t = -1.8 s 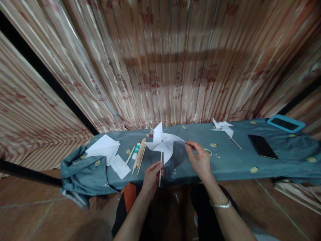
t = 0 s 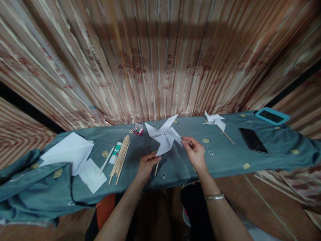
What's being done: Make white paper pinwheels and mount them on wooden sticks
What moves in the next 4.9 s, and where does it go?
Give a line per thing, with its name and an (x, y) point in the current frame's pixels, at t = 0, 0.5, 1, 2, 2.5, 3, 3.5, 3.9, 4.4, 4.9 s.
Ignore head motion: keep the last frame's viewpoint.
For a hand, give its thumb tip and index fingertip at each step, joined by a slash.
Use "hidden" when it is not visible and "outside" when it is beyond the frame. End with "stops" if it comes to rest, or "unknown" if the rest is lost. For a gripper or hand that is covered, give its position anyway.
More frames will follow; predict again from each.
white paper pinwheel on a wooden stick: (165, 135) (163, 134) (163, 133) (162, 134) (164, 135) (159, 133) (159, 133) (161, 134) (158, 135) (169, 137)
left hand: (163, 158)/(160, 154) (162, 156)/(159, 152) (162, 157)/(159, 152) (162, 157)/(161, 154) (162, 159)/(160, 155) (159, 156)/(156, 151) (160, 157)/(157, 151) (161, 158)/(159, 153) (162, 162)/(159, 156) (179, 169)/(173, 162)
right hand: (181, 141)/(181, 139) (175, 145)/(175, 142) (175, 145)/(176, 144) (160, 153)/(160, 155) (181, 138)/(182, 137) (172, 143)/(173, 147) (165, 149)/(167, 152) (159, 152)/(159, 154) (168, 156)/(169, 157) (172, 162)/(170, 160)

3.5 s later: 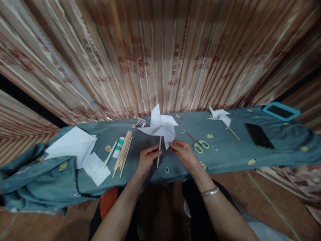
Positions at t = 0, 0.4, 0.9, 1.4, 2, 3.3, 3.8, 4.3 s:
white paper pinwheel on a wooden stick: (162, 127) (165, 128) (162, 129) (173, 131) (188, 129) (161, 144) (172, 140) (171, 137)
left hand: (163, 151)/(160, 146) (165, 153)/(162, 147) (166, 157)/(162, 150) (184, 163)/(177, 157) (193, 165)/(186, 159) (161, 185)/(158, 179) (172, 178)/(169, 173) (174, 173)/(172, 169)
right hand: (169, 144)/(171, 147) (162, 146)/(163, 149) (172, 150)/(173, 152) (176, 157)/(174, 155) (189, 154)/(187, 153) (181, 143)/(180, 139) (192, 151)/(191, 151) (184, 156)/(186, 159)

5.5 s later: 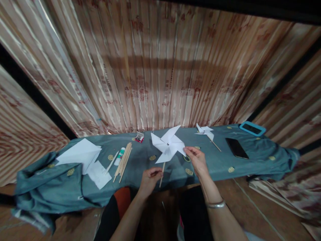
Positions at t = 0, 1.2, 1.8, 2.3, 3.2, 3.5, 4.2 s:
white paper pinwheel on a wooden stick: (168, 145) (161, 142) (163, 143) (165, 145) (160, 142) stops
left hand: (164, 173)/(164, 172) (161, 170)/(161, 167) (162, 171)/(161, 169) (163, 172)/(162, 171) (160, 169)/(159, 166) stops
right hand: (183, 148)/(184, 149) (162, 159)/(164, 162) (186, 148)/(187, 150) (183, 151)/(184, 152) (169, 158)/(170, 161) (163, 160)/(166, 162) (164, 161)/(166, 163)

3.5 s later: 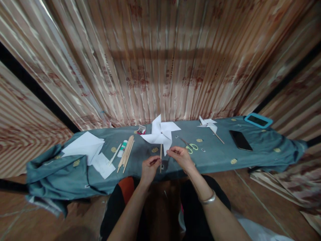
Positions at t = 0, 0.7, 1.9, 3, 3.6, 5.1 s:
white paper pinwheel on a wooden stick: (161, 134) (162, 134) (169, 137) (163, 135) (163, 135) (167, 137)
right hand: (165, 151)/(168, 154) (166, 152)/(168, 154) (188, 136)/(187, 135) (175, 147)/(175, 150) (169, 150)/(169, 154) (183, 142)/(183, 144)

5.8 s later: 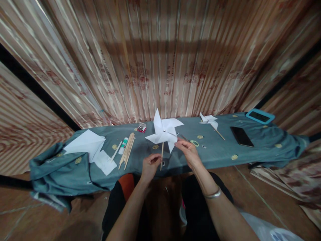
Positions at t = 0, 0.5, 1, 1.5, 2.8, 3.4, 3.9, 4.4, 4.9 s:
white paper pinwheel on a wooden stick: (164, 132) (164, 131) (166, 132) (167, 133) (164, 131) (164, 131) (164, 130) (194, 110) (207, 115)
left hand: (163, 158)/(162, 156) (163, 158)/(163, 156) (163, 158)/(163, 156) (165, 160)/(164, 159) (164, 158)/(163, 156) (163, 158)/(163, 155) (166, 157)/(164, 154) (169, 157)/(167, 155) (170, 157)/(170, 157)
right hand: (174, 143)/(175, 146) (168, 146)/(170, 150) (163, 147)/(165, 152) (185, 136)/(185, 135) (168, 145)/(171, 151) (162, 149)/(166, 154) (162, 151)/(163, 153) (192, 130)/(192, 132) (212, 126)/(214, 127)

